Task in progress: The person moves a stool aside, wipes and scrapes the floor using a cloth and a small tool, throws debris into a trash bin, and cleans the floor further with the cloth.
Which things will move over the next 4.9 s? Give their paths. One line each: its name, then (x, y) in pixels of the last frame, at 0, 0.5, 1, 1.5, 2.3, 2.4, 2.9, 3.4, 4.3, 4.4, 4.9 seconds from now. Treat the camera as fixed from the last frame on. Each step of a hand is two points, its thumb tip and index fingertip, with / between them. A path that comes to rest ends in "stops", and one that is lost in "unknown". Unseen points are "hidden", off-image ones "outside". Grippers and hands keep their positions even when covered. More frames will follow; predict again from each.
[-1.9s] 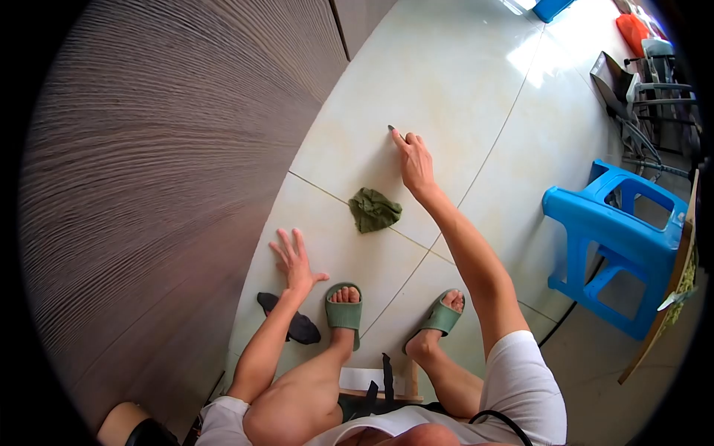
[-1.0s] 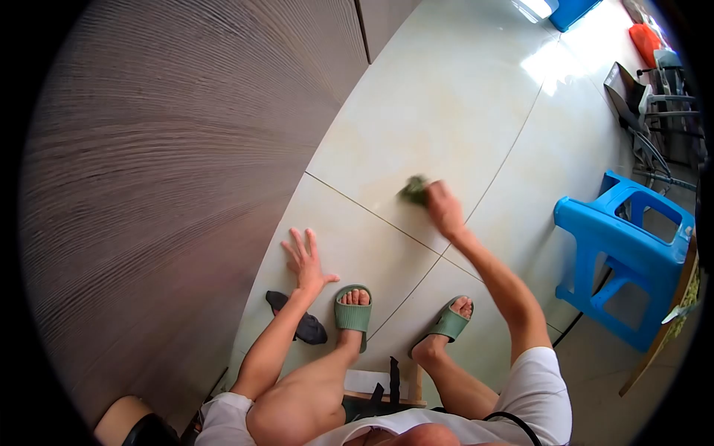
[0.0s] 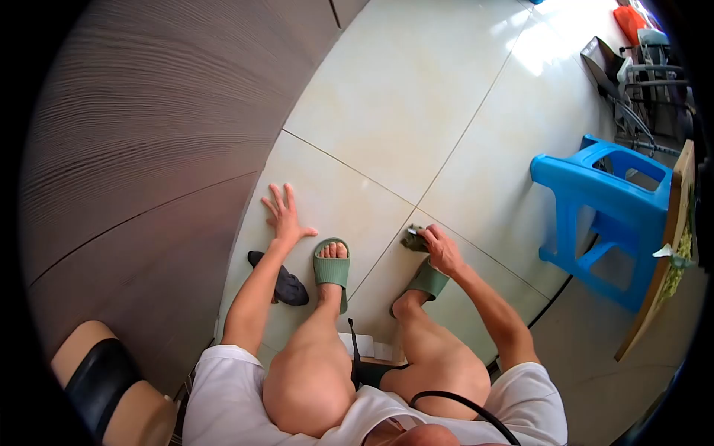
green cloth: (416, 239) (419, 223) (417, 223) (414, 225) (405, 219) (405, 219) (398, 216) (382, 208) (370, 202) stops
small metal scraper tool: (415, 232) (425, 219) (425, 218) (420, 215) hidden hidden hidden hidden hidden hidden hidden
left hand: (314, 234)/(285, 184) (388, 242)/(401, 221) (394, 241)/(408, 225) (395, 242)/(408, 224) (386, 235)/(392, 213) (348, 209)/(339, 187) (330, 207)/(274, 178) stops
right hand: (429, 247)/(422, 234) (433, 229)/(429, 218) (433, 227)/(427, 219) (427, 225)/(421, 215) (419, 213)/(417, 212) (417, 211)/(418, 212) (405, 200)/(407, 206) (387, 190)/(389, 195) (371, 180)/(375, 186) (370, 179)/(374, 184) (364, 178)/(368, 182)

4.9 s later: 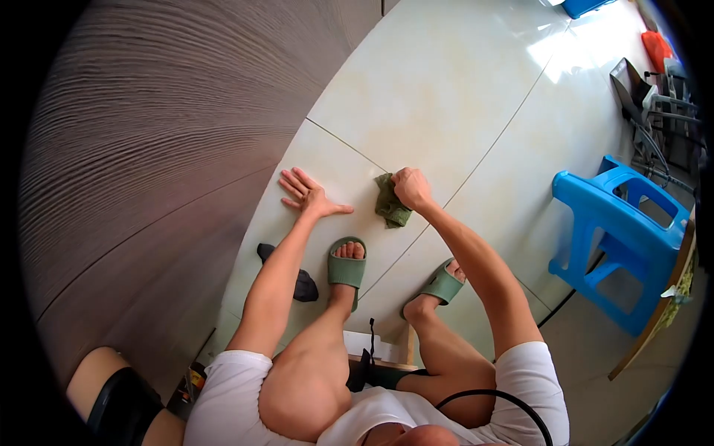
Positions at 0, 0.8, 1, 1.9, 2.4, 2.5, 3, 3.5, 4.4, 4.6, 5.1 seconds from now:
green cloth: (390, 201) (375, 192) (367, 184) (363, 183) (370, 192) (366, 185) (353, 175) (340, 165) (362, 182) (361, 182) (352, 174)
small metal scraper tool: hidden hidden hidden hidden (420, 189) (408, 180) (393, 170) (377, 158) hidden hidden hidden
right hand: (390, 178)/(394, 181) (377, 167)/(382, 173) (368, 159)/(374, 165) (366, 157)/(370, 161) (374, 164)/(380, 169) (368, 158)/(373, 163) (353, 148)/(360, 152) (336, 137)/(343, 141) (379, 168)/(382, 174) (376, 165)/(380, 169) (357, 150)/(364, 157)

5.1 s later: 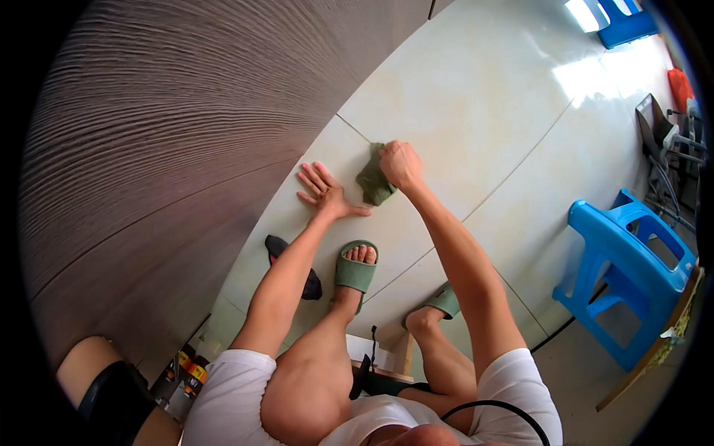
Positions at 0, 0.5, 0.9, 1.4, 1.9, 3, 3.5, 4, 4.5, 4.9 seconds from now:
green cloth: (375, 176) (360, 162) (351, 154) (340, 149) (345, 152) (403, 177) (404, 196) (405, 190) (424, 219) (406, 197)
small metal scraper tool: hidden hidden hidden hidden hidden (438, 183) (435, 200) (420, 193) (434, 208) hidden
left hand: (367, 213)/(311, 164) (368, 213)/(311, 164) (369, 212)/(311, 164) (369, 211)/(311, 164) (368, 211)/(311, 164) (404, 192)/(409, 183) (394, 211)/(404, 208) (400, 206)/(407, 202) (417, 238)/(432, 221) (405, 223)/(414, 199)
right hand: (384, 153)/(389, 161) (365, 136)/(371, 144) (356, 130)/(361, 137) (346, 118)/(348, 122) (351, 126)/(359, 132) (441, 189)/(440, 189) (440, 206)/(440, 200) (426, 206)/(422, 195) (443, 221)/(437, 208) (420, 194)/(415, 190)

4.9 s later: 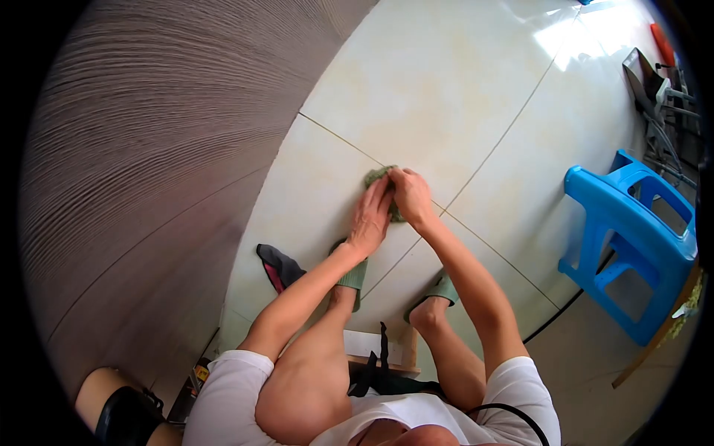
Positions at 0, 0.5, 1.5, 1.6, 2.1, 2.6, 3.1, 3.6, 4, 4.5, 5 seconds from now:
green cloth: (385, 187) (369, 179) (312, 141) (310, 140) (309, 140) (308, 141) (307, 140) (306, 139) (306, 141) (308, 141) (329, 149)
left hand: (388, 214)/(393, 189) (379, 205)/(380, 179) (314, 179)/(288, 161) stops
right hand: (399, 182)/(394, 178) (386, 170)/(380, 166) (309, 118)/(306, 121) (312, 121)/(313, 125) (311, 125)/(315, 129) (307, 119)/(308, 123) (312, 124)/(307, 122) (309, 121)/(309, 125) (305, 123)/(310, 125) (305, 123)/(308, 124) (354, 152)/(347, 138)

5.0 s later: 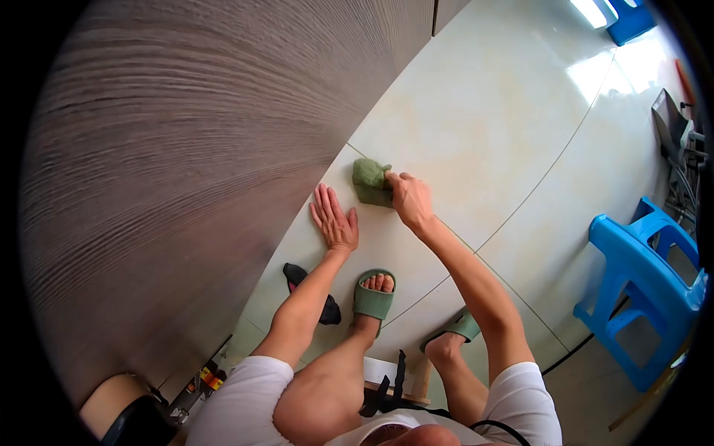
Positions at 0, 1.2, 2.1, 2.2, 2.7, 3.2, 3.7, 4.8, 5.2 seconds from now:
green cloth: (371, 182) (369, 160) (360, 145) (361, 145) (432, 232) (445, 277) (439, 114) (350, 211) (397, 165)
small metal scraper tool: hidden hidden hidden hidden hidden (487, 300) (489, 320) (495, 313) (494, 316)
right hand: (396, 188)/(390, 174) (360, 165)/(363, 163) (348, 152)/(351, 151) (350, 155)/(353, 153) (440, 232)/(436, 215) (488, 308)/(486, 299) (486, 331)/(489, 320) (491, 323)/(495, 312) (490, 326)/(493, 317)

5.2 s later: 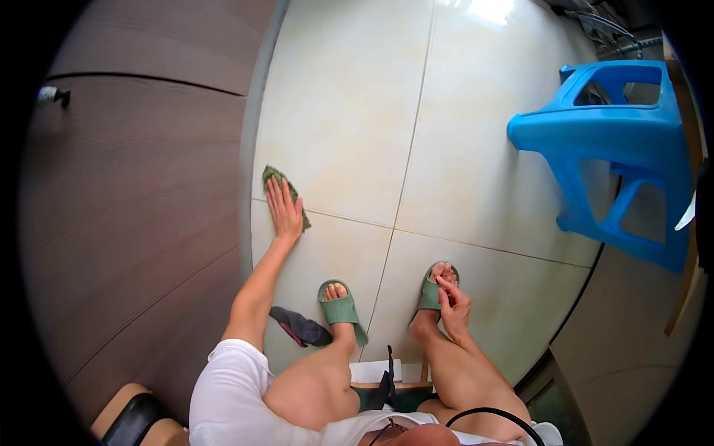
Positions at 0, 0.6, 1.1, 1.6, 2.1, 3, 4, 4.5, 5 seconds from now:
green cloth: (284, 194) (464, 128) (510, 275) (435, 207) (417, 264) (333, 230) (458, 270) (318, 114) (504, 217)
small metal scraper tool: (438, 279) (449, 274) (476, 274) (467, 276) (468, 273) (450, 347) (448, 326) stops
left hand: (299, 199)/(283, 179) (461, 154)/(474, 133) (491, 288)/(507, 284) (423, 202)/(442, 193) (399, 277)/(423, 271) (331, 232)/(323, 226) (445, 273)/(462, 263) (325, 120)/(316, 104) (489, 223)/(504, 220)
right hand: (440, 290)/(439, 280) (453, 286)/(451, 275) (474, 284)/(477, 274) (468, 286)/(472, 275) (465, 284)/(467, 272) (467, 355)/(461, 347) (455, 338)/(449, 330) stops

